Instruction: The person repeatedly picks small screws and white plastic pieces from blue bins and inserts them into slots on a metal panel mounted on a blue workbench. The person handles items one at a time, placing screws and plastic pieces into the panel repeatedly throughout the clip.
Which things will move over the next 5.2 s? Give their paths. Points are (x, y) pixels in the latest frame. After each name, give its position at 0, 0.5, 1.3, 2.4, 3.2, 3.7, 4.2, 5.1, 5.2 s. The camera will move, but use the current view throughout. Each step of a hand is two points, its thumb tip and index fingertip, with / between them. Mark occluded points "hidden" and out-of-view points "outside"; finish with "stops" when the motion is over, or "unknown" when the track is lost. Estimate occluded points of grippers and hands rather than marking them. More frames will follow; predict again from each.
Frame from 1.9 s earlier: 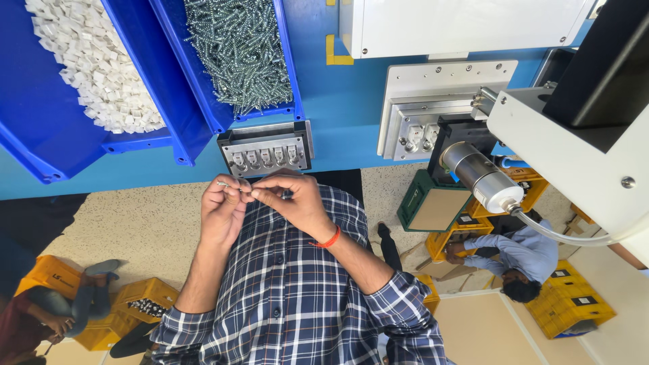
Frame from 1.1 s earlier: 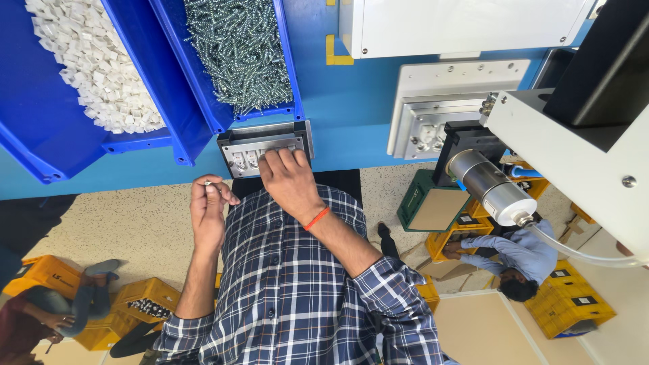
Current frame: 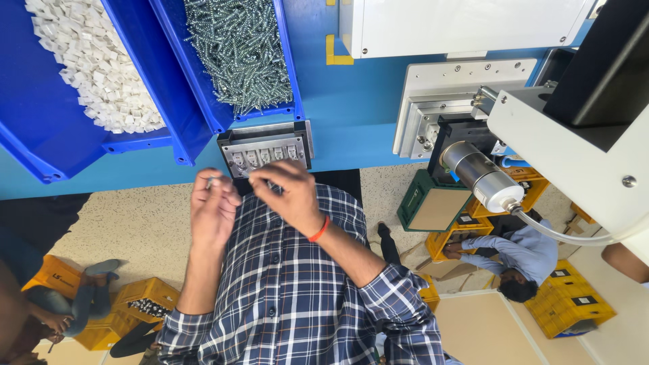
handful of small screws: (214, 182) (223, 183) (225, 190) hidden hidden hidden hidden hidden hidden
handful of white plastic pieces: hidden hidden hidden hidden (113, 138) (215, 217) (231, 189) (249, 181) (252, 181)
left hand: (222, 183)/(224, 176) (223, 185)/(222, 179) (230, 188)/(232, 180) (160, 87)/(124, 54) (99, 130)/(119, 140) (226, 221)/(233, 225) (236, 187)/(242, 180) (249, 182)/(254, 174) (254, 182)/(258, 173)
right hand: (252, 184)/(253, 178) (255, 169)/(256, 164) (240, 196)/(231, 188) (262, 203)/(280, 195) (250, 219)/(255, 202) (226, 235)/(221, 219) (297, 165)/(294, 158) (288, 160)/(288, 151) (277, 180)/(277, 166)

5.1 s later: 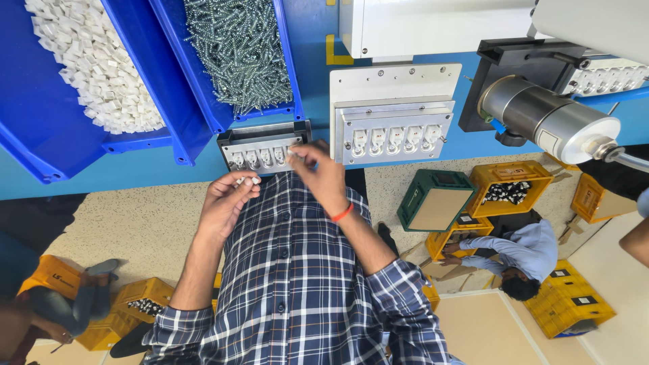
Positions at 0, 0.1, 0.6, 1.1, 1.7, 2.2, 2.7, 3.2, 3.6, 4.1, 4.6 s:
handful of white plastic pieces: (248, 181) (251, 181) (241, 179) (231, 182) (235, 185) (221, 184) (237, 183) (217, 188) (212, 185) (208, 185) (215, 185)
left hand: (249, 182)/(254, 174) (254, 183)/(258, 174) (249, 179)/(254, 168) (235, 181)/(240, 175) (248, 185)/(251, 171) (222, 182)/(228, 178) (233, 183)/(236, 178) (217, 184)/(225, 175) (208, 193)/(212, 169) (205, 194)/(208, 169) (211, 197)/(215, 163)
right hand: (288, 161)/(288, 152) (277, 181)/(277, 167) (280, 163)/(277, 156) (280, 156)/(279, 156) (258, 185)/(253, 176) (265, 160)/(264, 156) (245, 185)/(236, 175) (250, 162)/(247, 158) (249, 161)/(249, 161) (251, 159)/(251, 160) (250, 166)/(241, 160)

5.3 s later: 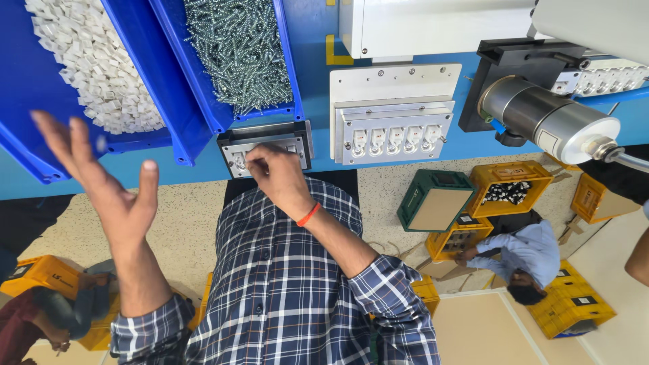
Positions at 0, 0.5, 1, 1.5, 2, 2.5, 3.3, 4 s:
metal fixture plate with five slots: (265, 156) (265, 156) (265, 156) (265, 156) (265, 156) (265, 156) (265, 156) (297, 187)
bunch of white switch assemblies: (240, 159) (240, 159) (253, 158) (266, 158) (238, 181) (226, 183) (55, 196) hidden
left hand: (146, 168)/(95, 141) (208, 179)/(208, 174) (242, 169)/(235, 156) (265, 171)/(254, 153) (222, 172)/(233, 172) (214, 166)/(229, 170) (55, 182)/(79, 164) (198, 194)/(193, 196)
right hand: (250, 163)/(246, 157) (239, 165)/(235, 163) (254, 165)/(251, 157) (280, 166)/(278, 149) (285, 169)/(290, 157) (312, 159)/(298, 149) (135, 215)/(111, 210) (320, 182)/(315, 164)

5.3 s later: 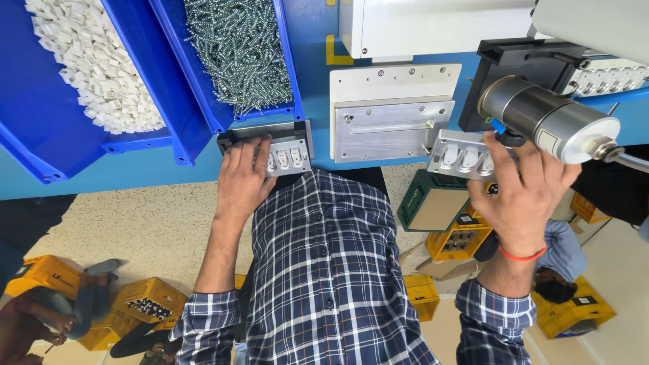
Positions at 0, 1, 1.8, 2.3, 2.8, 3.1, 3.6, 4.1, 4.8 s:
metal fixture plate with five slots: (276, 158) (271, 156) (262, 157) stops
metal fixture plate with five slots: (471, 158) (398, 139) stops
handful of small screws: hidden hidden hidden hidden (222, 68) (217, 98) (263, 196) (251, 209) (251, 211)
left hand: (273, 181)/(266, 139) (285, 177)/(271, 141) (279, 143)/(274, 124) (244, 54)/(251, 37) (199, 37)/(216, 21) (208, 76)/(226, 55) (261, 197)/(273, 173) (263, 211)/(276, 192) (266, 208)/(269, 181)
right hand: (479, 174)/(492, 147) (408, 171)/(432, 119) (557, 49)/(588, 34) (441, 158)/(447, 147) (415, 181)/(416, 176) (393, 197)/(392, 192) (272, 219)/(275, 198) (277, 215)/(269, 204) (273, 218)/(275, 208)

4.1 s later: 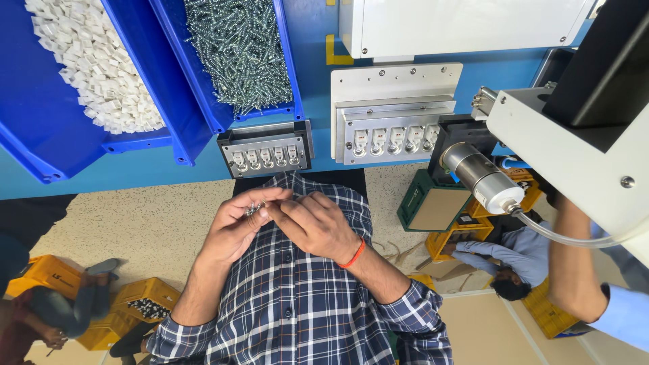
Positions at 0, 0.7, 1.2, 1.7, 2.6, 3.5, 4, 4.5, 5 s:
handful of small screws: (253, 209) (254, 210) (222, 187) (249, 183) (241, 188) (243, 197) (225, 188) (233, 198) (231, 199)
left hand: (266, 211)/(279, 191) (269, 207)/(272, 180) (233, 183)/(233, 169) (255, 180)/(259, 170) (241, 190)/(243, 172) (248, 197)/(246, 182) (222, 188)/(224, 177) (233, 200)/(231, 191) (233, 200)/(230, 194)
right hand: (280, 214)/(271, 203) (276, 217)/(278, 207) (294, 162)/(294, 155) (268, 199)/(268, 192) (286, 167)/(283, 159) (257, 202)/(253, 193) (270, 168)/(267, 161) (245, 205)/(239, 198) (245, 204)/(247, 198)

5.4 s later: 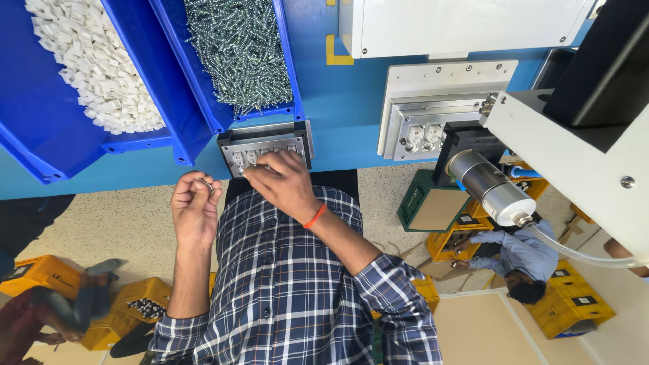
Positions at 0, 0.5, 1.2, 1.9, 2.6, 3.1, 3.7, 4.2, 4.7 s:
handful of small screws: (206, 185) (225, 190) (233, 187) (225, 189) (224, 184) (180, 205) hidden hidden hidden
handful of white plastic pieces: hidden hidden hidden hidden hidden hidden hidden (99, 74) (73, 86)
left hand: (201, 183)/(202, 177) (231, 189)/(231, 172) (236, 189)/(238, 174) (228, 190)/(226, 176) (222, 185)/(219, 172) (156, 203)/(172, 183) (115, 109)/(84, 70) (107, 71)/(106, 58) (59, 75)/(73, 66)
right hand: (248, 178)/(249, 172) (246, 173)/(244, 167) (244, 174)/(249, 168) (256, 170)/(256, 166) (237, 190)/(235, 184) (241, 174)/(241, 171) (246, 180)/(238, 169) (270, 192)/(269, 182) (265, 198)/(262, 184)

